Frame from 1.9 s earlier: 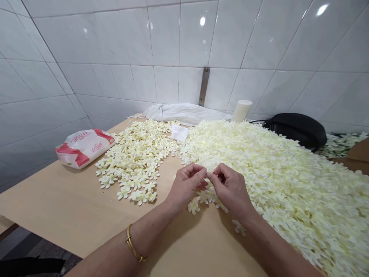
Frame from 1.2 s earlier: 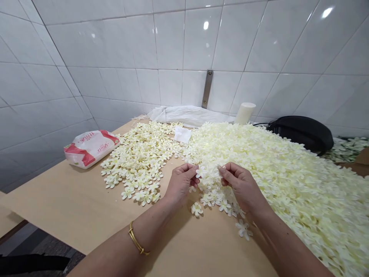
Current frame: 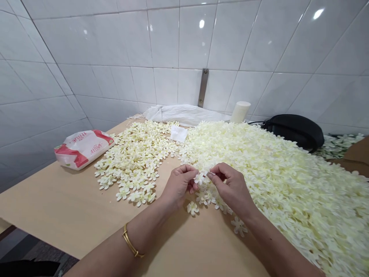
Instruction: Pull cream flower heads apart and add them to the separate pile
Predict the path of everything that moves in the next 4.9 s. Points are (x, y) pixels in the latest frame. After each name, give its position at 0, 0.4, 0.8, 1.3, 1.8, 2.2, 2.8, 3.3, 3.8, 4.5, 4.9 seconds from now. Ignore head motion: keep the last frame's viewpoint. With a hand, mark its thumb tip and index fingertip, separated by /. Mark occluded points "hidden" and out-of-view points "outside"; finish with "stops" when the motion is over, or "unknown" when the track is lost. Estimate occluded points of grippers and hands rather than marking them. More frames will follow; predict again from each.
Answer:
cream flower head: (202, 178) (204, 178) (206, 177) (198, 176) (204, 177) (204, 173) (199, 174) (204, 172) (204, 176) (198, 170) hidden
left hand: (201, 172)/(197, 175) (208, 173)/(202, 175) (209, 174)/(201, 175) (203, 174)/(197, 176) (207, 175)/(201, 178) (207, 177)/(201, 179) (198, 172)/(202, 167) (208, 175)/(202, 176) (207, 175)/(201, 177) (198, 165)/(192, 173) (182, 172)/(181, 175)
right hand: (210, 174)/(212, 180) (206, 177)/(201, 182) (206, 174)/(202, 183) (218, 166)/(222, 173) (216, 165)/(219, 179) (205, 175)/(201, 169) (203, 179)/(199, 180) (204, 171)/(204, 175) (207, 174)/(209, 180) (207, 173)/(216, 180) (200, 186)/(198, 192)

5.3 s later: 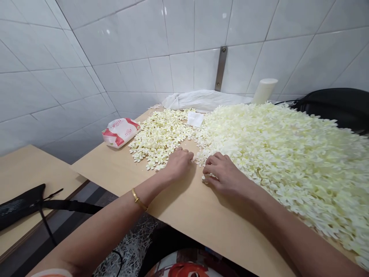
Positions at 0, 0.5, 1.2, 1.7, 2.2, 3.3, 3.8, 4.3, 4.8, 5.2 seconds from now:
cream flower head: (205, 179) (231, 149) (222, 149) (222, 149) (221, 152) (219, 151) (221, 152) (227, 150) (220, 153) (219, 149)
left hand: (189, 162)/(191, 167) (234, 145)/(227, 156) (225, 151)/(218, 159) (221, 147)/(219, 150) (225, 151)/(219, 156) (222, 151)/(218, 154) (223, 153)/(219, 154) (211, 155)/(208, 156) (196, 163)/(194, 165) (224, 153)/(216, 150)
right hand: (205, 177)/(205, 178) (236, 144)/(232, 149) (218, 147)/(221, 154) (222, 144)/(231, 158) (220, 145)/(228, 158) (221, 150)/(217, 154) (222, 150)/(217, 155) (225, 144)/(227, 152) (216, 151)/(217, 157) (221, 147)/(220, 152)

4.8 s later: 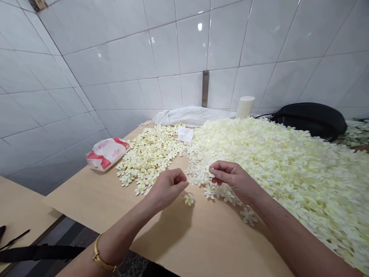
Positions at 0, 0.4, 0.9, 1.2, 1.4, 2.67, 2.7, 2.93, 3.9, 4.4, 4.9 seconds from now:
left hand: (189, 184)/(187, 187) (215, 171)/(207, 169) (217, 169)/(212, 166) (220, 169)/(213, 174) (219, 168)/(211, 173) (214, 163)/(211, 170) (215, 163)/(211, 171) (214, 165)/(211, 174) (215, 166)/(209, 170) (215, 172)/(210, 170) (211, 165)/(209, 169)
right hand: (208, 170)/(210, 176) (212, 166)/(212, 171) (213, 165)/(219, 175) (214, 159)/(221, 178) (215, 159)/(219, 175) (213, 162)/(222, 174) (212, 162)/(222, 174) (212, 160)/(220, 172) (214, 158)/(222, 175) (212, 164)/(215, 172) (218, 155)/(218, 161)

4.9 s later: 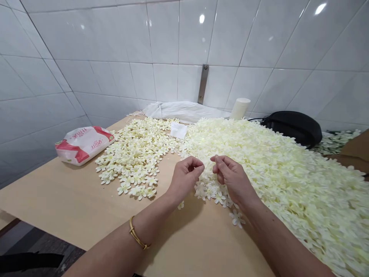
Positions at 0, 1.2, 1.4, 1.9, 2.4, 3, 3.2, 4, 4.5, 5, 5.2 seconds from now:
left hand: (205, 166)/(203, 169) (207, 166)/(203, 169) (212, 168)/(208, 170) (209, 167)/(205, 170) (207, 162)/(204, 172) (205, 164)/(201, 171) (205, 165)/(200, 170) (212, 166)/(208, 174) (209, 165)/(207, 168) (201, 161)/(195, 166) (200, 162)/(196, 165)
right hand: (215, 155)/(212, 161) (208, 160)/(202, 162) (206, 164)/(204, 165) (208, 163)/(210, 169) (207, 163)/(209, 174) (215, 156)/(222, 173) (215, 156)/(216, 171) (208, 163)/(215, 175) (206, 166)/(214, 175) (212, 161)/(219, 170) (216, 161)/(213, 163)

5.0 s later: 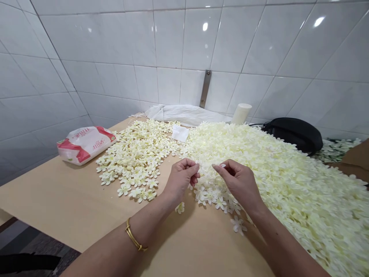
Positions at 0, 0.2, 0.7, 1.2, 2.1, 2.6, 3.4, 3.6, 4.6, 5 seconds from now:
small cream flower head: (180, 207) (180, 207) (180, 201) (210, 172) (206, 173) (211, 174) (209, 170) (209, 169) (210, 173) (213, 176)
left hand: (203, 166)/(196, 170) (201, 166)/(197, 170) (194, 161)/(193, 168) (211, 172)/(207, 176) (210, 176)/(206, 178) (214, 174)/(208, 176) (210, 169)/(202, 176) (211, 170)/(204, 177) (211, 171)/(207, 178) (219, 179)/(212, 182)
right hand: (214, 165)/(220, 175) (218, 166)/(215, 168) (185, 202)/(184, 210) (209, 173)/(210, 181) (205, 173)/(206, 171) (211, 165)/(216, 179) (212, 163)/(211, 166) (207, 167)/(213, 175) (212, 164)/(218, 179) (213, 163)/(218, 183)

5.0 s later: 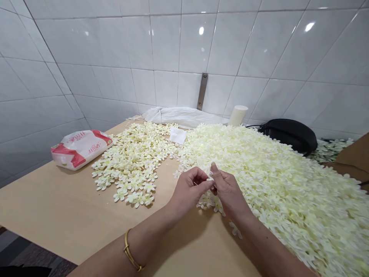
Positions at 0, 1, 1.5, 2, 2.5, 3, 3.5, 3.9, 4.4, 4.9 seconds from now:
small cream flower head: (210, 179) (211, 177) (205, 173) (211, 178) (206, 176) (213, 179) (211, 183) (209, 175) (208, 173) (208, 176)
left hand: (217, 181)/(209, 184) (215, 181)/(207, 188) (208, 176)/(201, 183) (210, 179)/(206, 185) (206, 174)/(202, 182) (217, 180)/(211, 184) (212, 179)/(204, 181) (210, 180)/(203, 181) (208, 169)/(206, 183) (209, 176)/(204, 182)
right hand: (211, 165)/(216, 185) (213, 163)/(222, 184) (207, 169)/(207, 174) (215, 164)/(227, 184) (218, 161)/(219, 170) (212, 165)/(220, 182) (214, 162)/(217, 183) (211, 168)/(214, 180) (212, 169)/(212, 178) (222, 163)/(224, 165)

